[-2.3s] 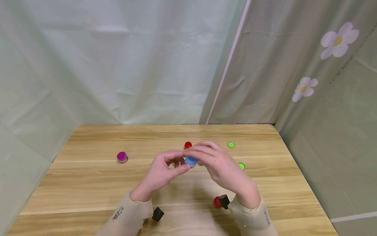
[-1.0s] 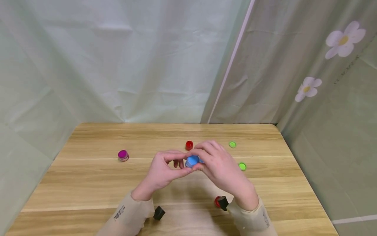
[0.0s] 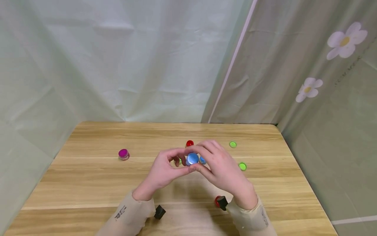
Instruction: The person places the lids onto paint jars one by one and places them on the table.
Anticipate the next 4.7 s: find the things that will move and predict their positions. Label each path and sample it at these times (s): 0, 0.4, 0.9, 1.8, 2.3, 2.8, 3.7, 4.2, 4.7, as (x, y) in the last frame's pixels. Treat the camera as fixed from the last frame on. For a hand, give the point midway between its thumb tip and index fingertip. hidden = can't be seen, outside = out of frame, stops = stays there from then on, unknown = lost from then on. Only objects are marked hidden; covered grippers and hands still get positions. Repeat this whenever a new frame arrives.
blue paint jar: (191, 161) (187, 159) (162, 149) (132, 153) stops
blue jar lid: (193, 158) (187, 157) (158, 147) (130, 151) stops
left hand: (187, 162) (184, 159) (156, 148) (125, 153) (129, 156) (129, 155) (149, 150) (169, 158) (171, 160)
right hand: (181, 159) (185, 156) (194, 151) (198, 157) (200, 161) (202, 161) (215, 153) (231, 150) (235, 156)

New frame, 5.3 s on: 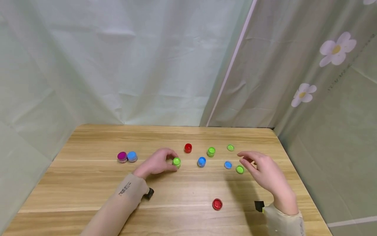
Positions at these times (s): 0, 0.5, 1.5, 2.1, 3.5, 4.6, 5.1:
green paint jar: (176, 162) (175, 154) (175, 155) (176, 155) (179, 157) (183, 164) (184, 165)
green jar lid: (240, 169) (240, 169) (240, 169) (240, 169) (206, 149) (187, 162) (187, 162)
left hand: (171, 165) (172, 157) (172, 159) (173, 159) (177, 161) (183, 167) (182, 168)
right hand: (233, 158) (234, 163) (231, 169) (232, 170) (195, 150) (178, 164) (177, 166)

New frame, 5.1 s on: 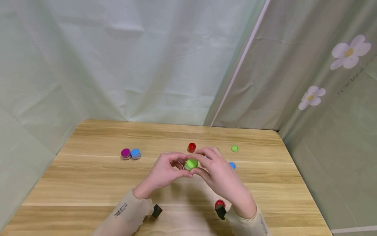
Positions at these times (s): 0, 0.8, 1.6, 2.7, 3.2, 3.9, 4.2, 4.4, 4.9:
right hand: (182, 166) (184, 167) (189, 160) (185, 164) (184, 165) (185, 170) (183, 164) (184, 161) (184, 165)

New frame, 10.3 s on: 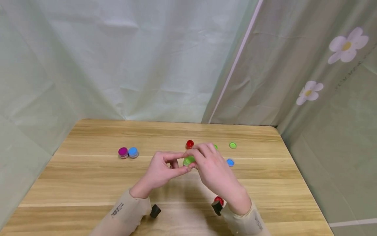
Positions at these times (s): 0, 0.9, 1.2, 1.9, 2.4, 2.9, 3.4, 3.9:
green paint jar: (188, 163) (186, 159) (184, 157) (178, 157) (158, 146) (147, 152) stops
green jar lid: (189, 159) (187, 155) (184, 153) (177, 154) (156, 144) (146, 149) (144, 151) (143, 150)
left hand: (183, 163) (180, 160) (178, 156) (174, 156) (153, 147) (143, 152) (139, 152) (145, 147)
right hand: (180, 162) (189, 154) (194, 152) (200, 150) stops

